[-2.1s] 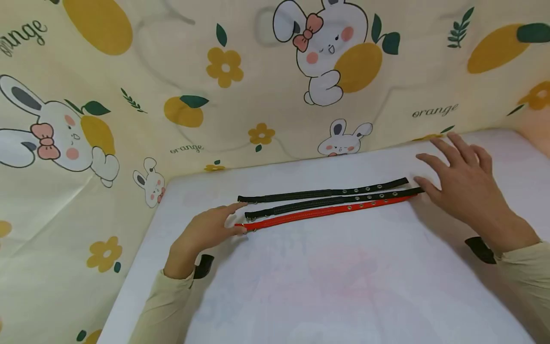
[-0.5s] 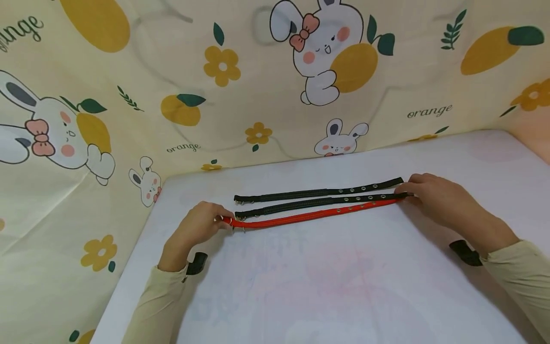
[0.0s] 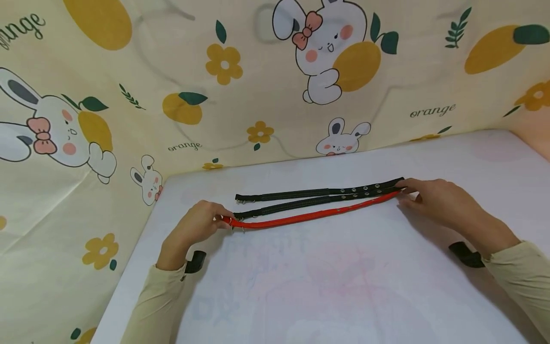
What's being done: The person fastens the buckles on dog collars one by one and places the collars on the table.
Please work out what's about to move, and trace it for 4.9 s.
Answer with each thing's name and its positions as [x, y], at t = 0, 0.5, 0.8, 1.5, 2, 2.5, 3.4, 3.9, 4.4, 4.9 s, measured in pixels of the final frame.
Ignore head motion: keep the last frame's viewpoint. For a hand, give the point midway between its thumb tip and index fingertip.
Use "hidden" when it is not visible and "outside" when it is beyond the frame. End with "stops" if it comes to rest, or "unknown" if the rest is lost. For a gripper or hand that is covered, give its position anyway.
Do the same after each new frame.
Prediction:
red dog collar: [311, 216] [310, 216] [310, 217] [308, 217] [311, 219] [315, 218] [318, 219] [317, 219] [313, 223] [314, 227]
left hand: [236, 224] [236, 223] [236, 224] [235, 222] [237, 223] [237, 218] [237, 212] [240, 206] [249, 190] [267, 191]
right hand: [404, 196] [402, 203] [403, 208] [393, 211] [400, 212] [408, 204] [394, 199] [385, 188] [375, 173] [348, 182]

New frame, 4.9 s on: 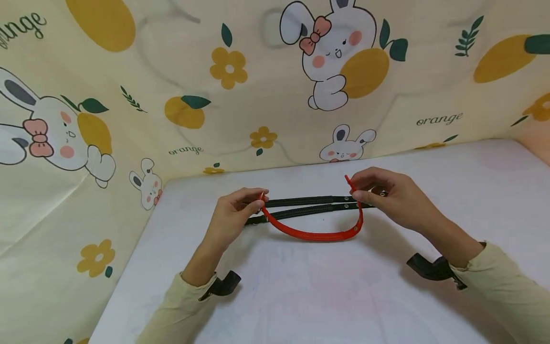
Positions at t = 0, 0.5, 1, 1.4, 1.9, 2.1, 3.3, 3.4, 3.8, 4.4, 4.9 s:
left hand: [271, 198] [293, 192] [303, 200] [308, 205] [311, 210] [313, 212] [300, 197] [298, 195] [298, 196] [304, 202] [304, 200]
right hand: [355, 191] [331, 194] [328, 205] [323, 212] [321, 214] [321, 217] [328, 209] [331, 206] [333, 203] [331, 206] [330, 206]

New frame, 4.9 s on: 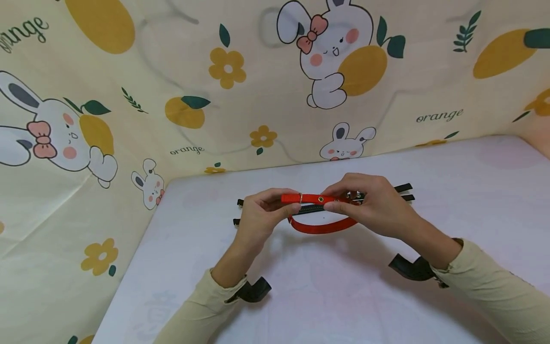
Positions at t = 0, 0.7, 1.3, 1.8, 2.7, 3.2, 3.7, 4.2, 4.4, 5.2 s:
red dog collar: [321, 228] [322, 230] [321, 224] [320, 231] [319, 236] [315, 238] [320, 241] [315, 238] [313, 240] [309, 244]
left hand: [303, 198] [310, 205] [305, 201] [308, 204] [312, 209] [309, 203] [320, 213] [317, 211] stops
right hand: [329, 204] [324, 211] [329, 205] [325, 208] [320, 213] [326, 207] [321, 199] [324, 198] [326, 201] [329, 212]

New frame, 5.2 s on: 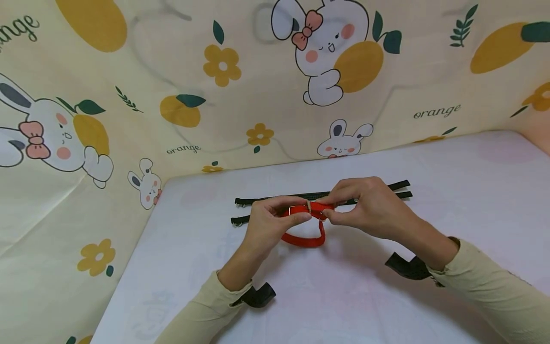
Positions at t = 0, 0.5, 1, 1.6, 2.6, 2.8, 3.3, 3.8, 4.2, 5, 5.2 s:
red dog collar: [306, 242] [308, 237] [312, 238] [320, 232] [324, 230] [323, 229] [323, 230] [324, 231] [322, 230] [316, 238] [315, 234]
left hand: [314, 208] [311, 203] [306, 200] [296, 194] [308, 200] [307, 200] [302, 196] [298, 194] [297, 192] [299, 195] [295, 192]
right hand: [325, 210] [319, 206] [319, 207] [322, 204] [321, 204] [323, 204] [324, 202] [324, 200] [326, 198] [320, 210] [321, 207]

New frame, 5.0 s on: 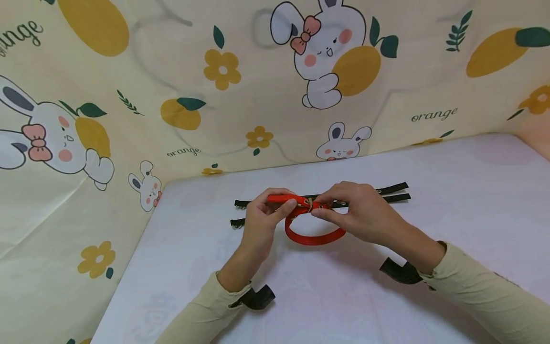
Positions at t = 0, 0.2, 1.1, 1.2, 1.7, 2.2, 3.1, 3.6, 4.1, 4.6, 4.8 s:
red dog collar: [315, 240] [314, 235] [312, 233] [311, 234] [311, 233] [310, 229] [309, 228] [303, 227] [304, 224] stops
left hand: [298, 197] [294, 194] [304, 198] [304, 198] [305, 198] [302, 197] [288, 185] [274, 181] [268, 174] [274, 179] [274, 179]
right hand: [318, 211] [320, 209] [321, 197] [320, 196] [320, 194] [321, 195] [321, 194] [317, 200] [320, 197] [323, 191] [323, 191]

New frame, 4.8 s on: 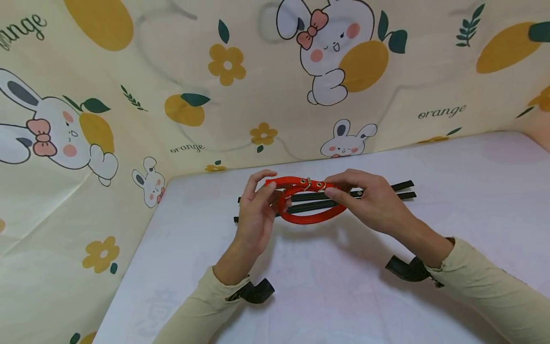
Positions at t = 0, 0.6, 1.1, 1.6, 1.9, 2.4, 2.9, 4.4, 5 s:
red dog collar: [311, 219] [312, 212] [312, 212] [317, 222] [317, 232] [319, 231] [317, 228] [316, 234] [319, 245]
left hand: [279, 177] [292, 185] [294, 187] [301, 191] [304, 194] [315, 204] [316, 204] [318, 205] [309, 198]
right hand: [328, 189] [335, 182] [335, 184] [330, 191] [325, 191] [320, 194] [322, 199] [322, 208] [324, 207]

